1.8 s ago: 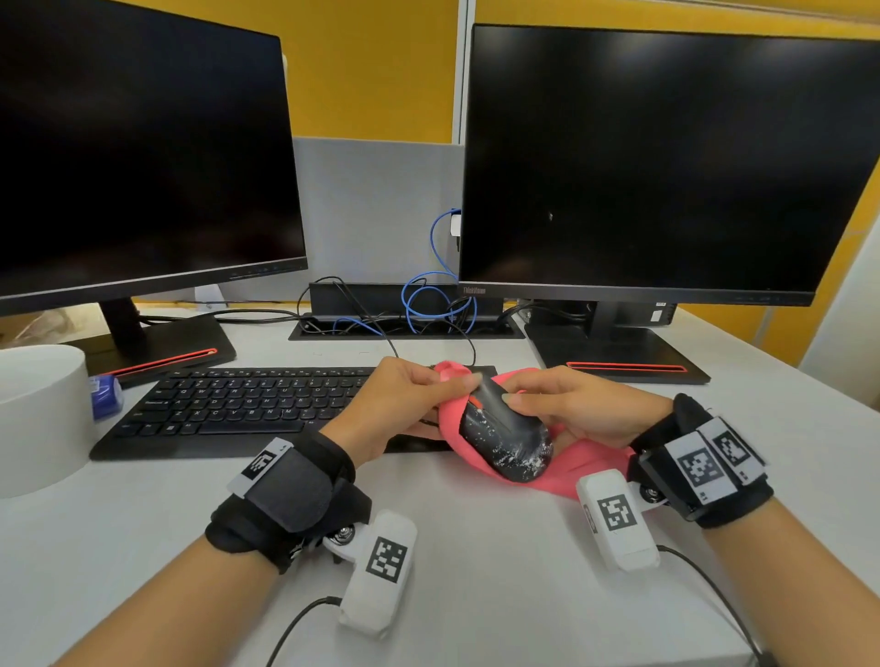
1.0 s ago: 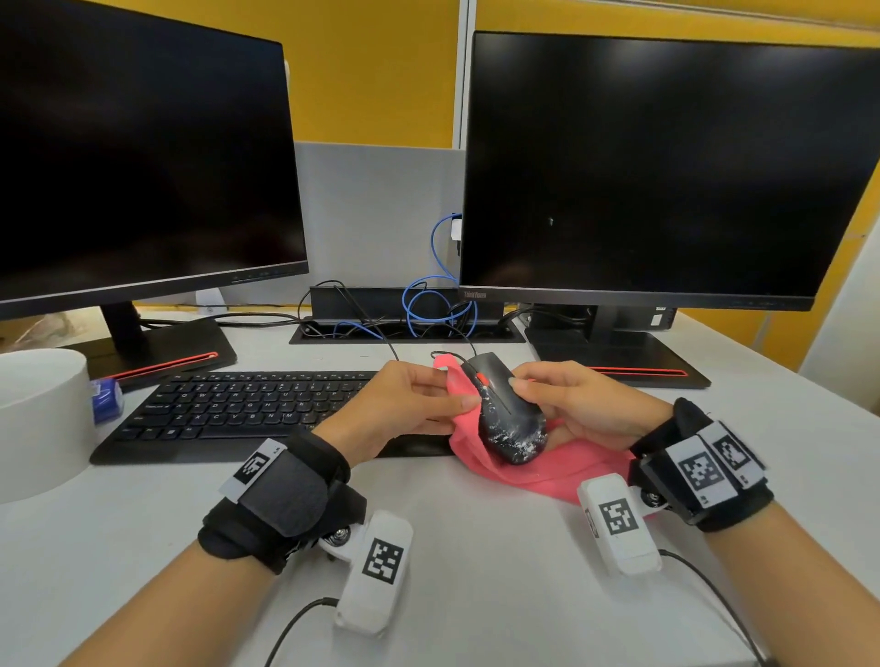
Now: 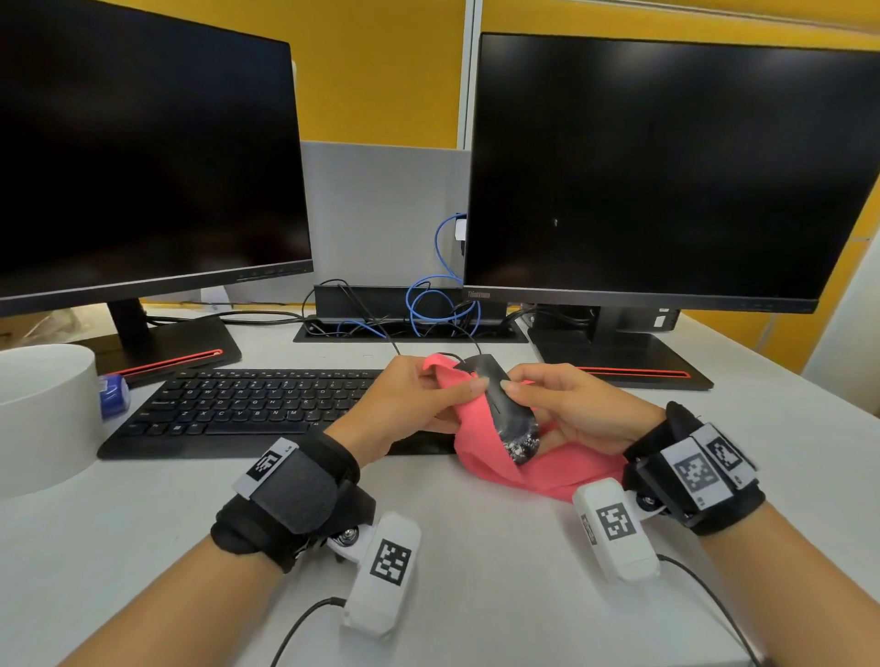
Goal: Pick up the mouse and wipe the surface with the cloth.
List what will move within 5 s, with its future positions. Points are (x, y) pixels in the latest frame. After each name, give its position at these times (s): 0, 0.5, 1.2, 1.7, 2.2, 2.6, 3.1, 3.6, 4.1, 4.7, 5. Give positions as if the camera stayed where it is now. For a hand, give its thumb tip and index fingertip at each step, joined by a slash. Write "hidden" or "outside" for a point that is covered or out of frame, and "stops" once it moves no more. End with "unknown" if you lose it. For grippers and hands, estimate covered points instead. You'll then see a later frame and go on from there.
black computer mouse: (506, 410) (512, 382) (504, 383) (519, 397) (527, 405) (528, 394) (513, 376) (496, 384) (486, 367) (474, 370) (488, 387)
pink cloth: (516, 461) (523, 448) (520, 450) (522, 454) (523, 456) (524, 449) (528, 448) (541, 459) (541, 458) (577, 408) (573, 408)
left hand: (482, 384)/(479, 385) (464, 380)/(478, 369) (486, 398)/(484, 383) (469, 376)/(476, 369) (470, 380)/(481, 399) (449, 366)/(467, 381) (468, 384)/(452, 394) (490, 370)/(506, 369) (476, 354)/(493, 358) (462, 345)/(480, 355) (481, 371)/(496, 362)
right hand: (503, 386)/(495, 400) (520, 359)/(513, 376) (513, 359)/(501, 378) (522, 366)/(499, 374) (525, 372)/(500, 377) (532, 362)/(514, 382) (531, 351)/(510, 365) (516, 361)/(495, 375) (513, 395)/(491, 388) (578, 314)/(566, 349) (571, 321)/(577, 329)

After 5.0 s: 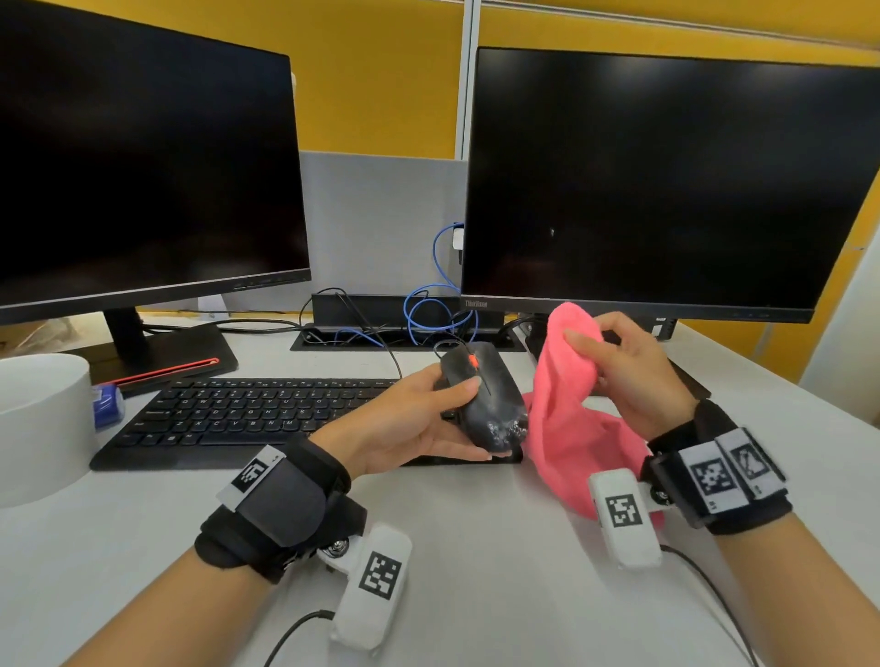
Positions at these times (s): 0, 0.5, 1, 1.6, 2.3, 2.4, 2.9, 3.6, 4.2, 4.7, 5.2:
black computer mouse: (485, 397) (488, 397) (495, 403) (496, 404) (468, 386) (468, 386) (477, 392) (472, 394) (491, 406) stops
pink cloth: (571, 419) (575, 408) (582, 394) (635, 388) (576, 472) (577, 470) (609, 420) (539, 420) (570, 441) (566, 443) (564, 444)
left hand: (478, 381)/(493, 372) (488, 390)/(495, 369) (486, 382)/(503, 373) (485, 384)/(506, 373) (456, 363)/(467, 361) (457, 362)/(466, 359) (462, 364)/(474, 360) (459, 359)/(473, 368) (484, 376)/(497, 385) stops
right hand: (568, 332)/(574, 339) (597, 306)/(586, 321) (598, 284)/(577, 284) (624, 235)/(650, 265) (566, 461)/(613, 473) (579, 449)/(615, 455) (630, 313)/(641, 292) (513, 371)/(484, 355) (534, 349)/(523, 338) (525, 366)/(500, 344) (523, 377)/(502, 357)

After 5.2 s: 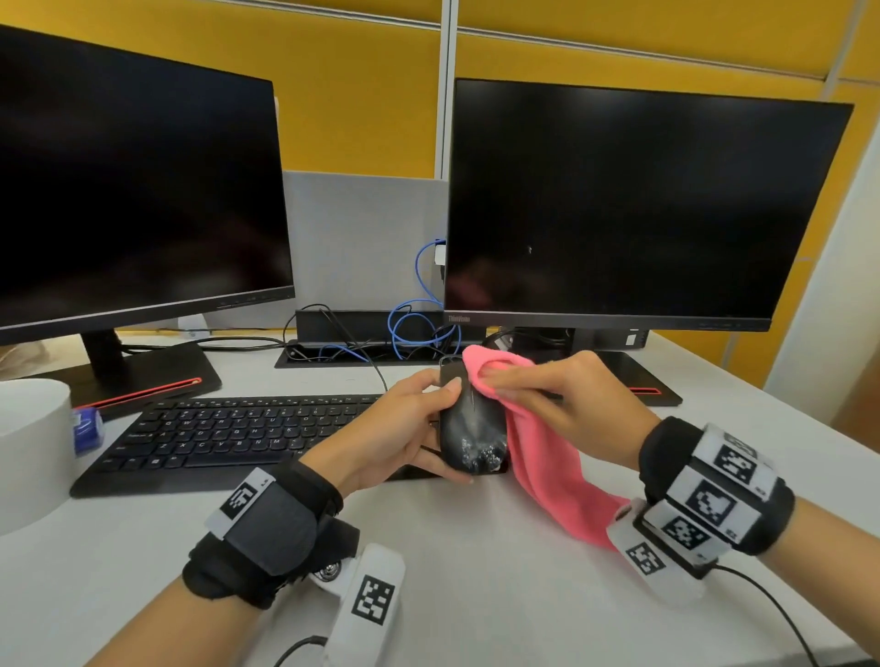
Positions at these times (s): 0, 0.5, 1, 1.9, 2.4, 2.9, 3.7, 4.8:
black computer mouse: (473, 419) (475, 426) (459, 416) (437, 395) (448, 410) (445, 409) (463, 401) (489, 385)
pink cloth: (546, 454) (550, 463) (542, 450) (505, 444) (513, 447) (518, 448) (516, 461) (491, 462)
left hand: (468, 386)/(481, 392) (471, 391)/(485, 401) (453, 379)/(470, 385) (422, 360)/(439, 361) (435, 371)/(454, 380) (434, 373)/(454, 376) (447, 371)/(469, 365) (448, 385)/(448, 419)
right hand: (506, 390)/(486, 371) (505, 398)/(484, 384) (491, 373)/(471, 368) (478, 364)/(465, 345) (474, 382)/(469, 370) (492, 397)/(491, 385) (476, 371)/(450, 383) (493, 356)/(467, 370)

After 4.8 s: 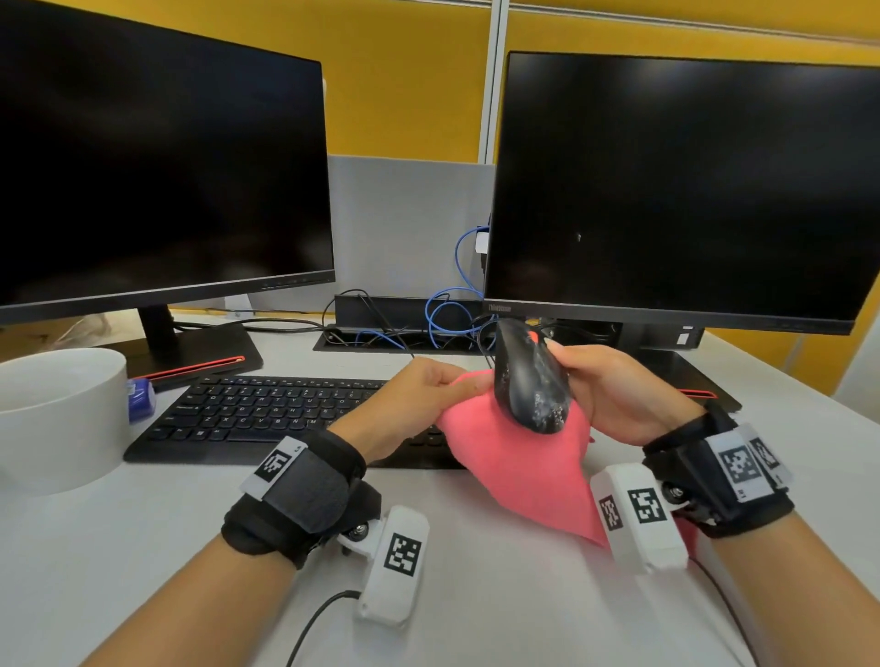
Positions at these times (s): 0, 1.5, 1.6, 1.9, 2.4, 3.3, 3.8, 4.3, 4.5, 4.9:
black computer mouse: (531, 377) (535, 394) (531, 396) (533, 413) (526, 410) (528, 411) (511, 431) (523, 393) (530, 387) (534, 385)
pink cloth: (529, 457) (493, 439) (493, 441) (501, 439) (501, 448) (493, 430) (482, 439) (486, 422) (493, 415) (505, 420)
left hand: (488, 375)/(486, 410) (455, 367)/(484, 355) (471, 369)/(487, 351) (497, 382)/(495, 357) (495, 383)/(500, 370) (470, 357)/(486, 340) (463, 360)/(474, 346) (457, 352)/(478, 320) (492, 358)/(497, 311) (494, 322)/(495, 304)
right hand: (538, 346)/(507, 360) (537, 357)/(517, 373) (532, 358)/(511, 374) (510, 371)/(525, 388) (513, 371)/(520, 387) (521, 366)/(522, 386) (503, 383)/(497, 405) (519, 346)/(502, 365) (528, 341)/(518, 362) (533, 335)/(526, 358)

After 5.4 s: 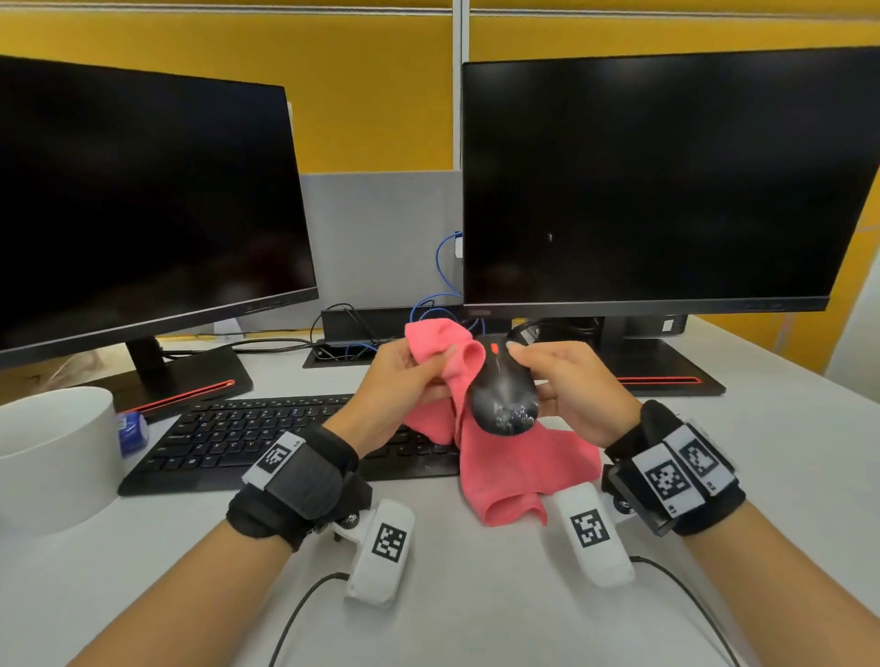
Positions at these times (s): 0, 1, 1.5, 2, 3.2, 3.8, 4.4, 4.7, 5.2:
black computer mouse: (502, 386) (520, 361) (519, 364) (504, 373) (498, 372) (509, 341) (495, 347) (494, 376) (494, 384)
pink cloth: (492, 440) (489, 421) (487, 422) (487, 437) (482, 416) (488, 423) (491, 426) (487, 425) (485, 434)
left hand: (456, 352)/(462, 341) (486, 391)/(478, 372) (483, 385)/(480, 362) (488, 388)/(484, 351) (441, 355)/(459, 331) (464, 387)/(479, 340) (461, 384)/(475, 362) (452, 351)/(464, 361) (448, 365)/(464, 347)
right hand: (508, 347)/(493, 370) (538, 338)/(519, 344) (535, 340)/(515, 344) (516, 337)/(513, 349) (500, 350)/(476, 351) (530, 317)/(502, 326) (510, 337)/(488, 327) (496, 360)/(477, 340) (495, 372)/(478, 354)

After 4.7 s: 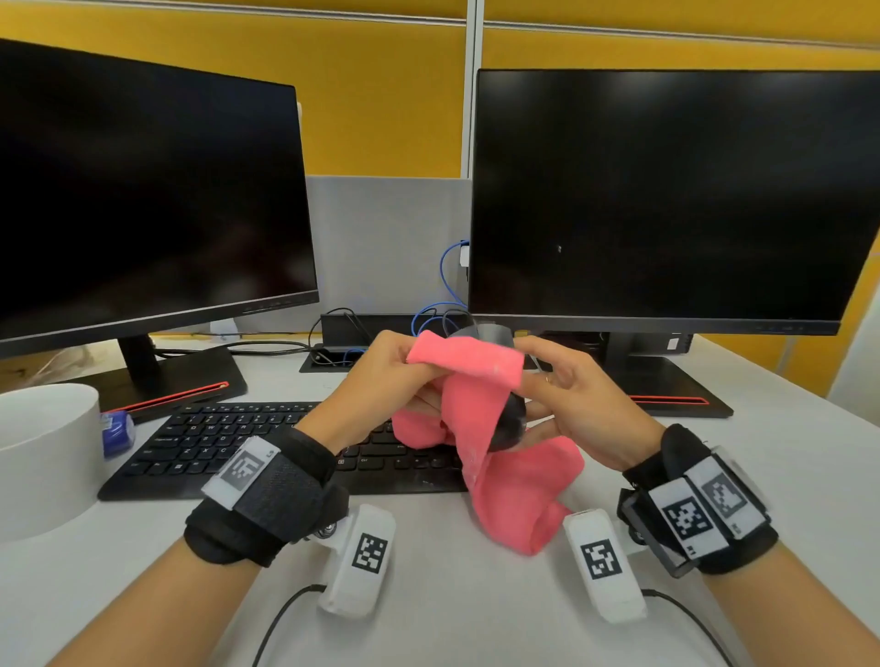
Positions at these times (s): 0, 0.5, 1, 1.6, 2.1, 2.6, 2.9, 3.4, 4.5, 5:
black computer mouse: (499, 389) (499, 397) (502, 412) (519, 357) (502, 372) (505, 372) (503, 371) (503, 370) (495, 370) (482, 368)
pink cloth: (490, 440) (487, 449) (484, 447) (478, 413) (478, 430) (480, 434) (482, 437) (481, 435) (477, 437) (492, 461)
left hand: (456, 361)/(468, 372) (451, 376)/(469, 357) (456, 345)/(452, 369) (438, 351)/(453, 334) (468, 373)/(475, 361) (465, 401)/(477, 367) (468, 406)/(481, 364) (451, 344)/(471, 351) (431, 384)/(425, 330) (472, 350)/(493, 373)
right hand: (502, 373)/(483, 351) (500, 385)/(483, 365) (495, 391)/(475, 364) (534, 334)/(502, 346) (519, 350)/(492, 359) (520, 347)/(495, 362) (518, 346)/(494, 361) (519, 344)/(495, 361) (516, 344)/(502, 358) (511, 347)/(493, 368)

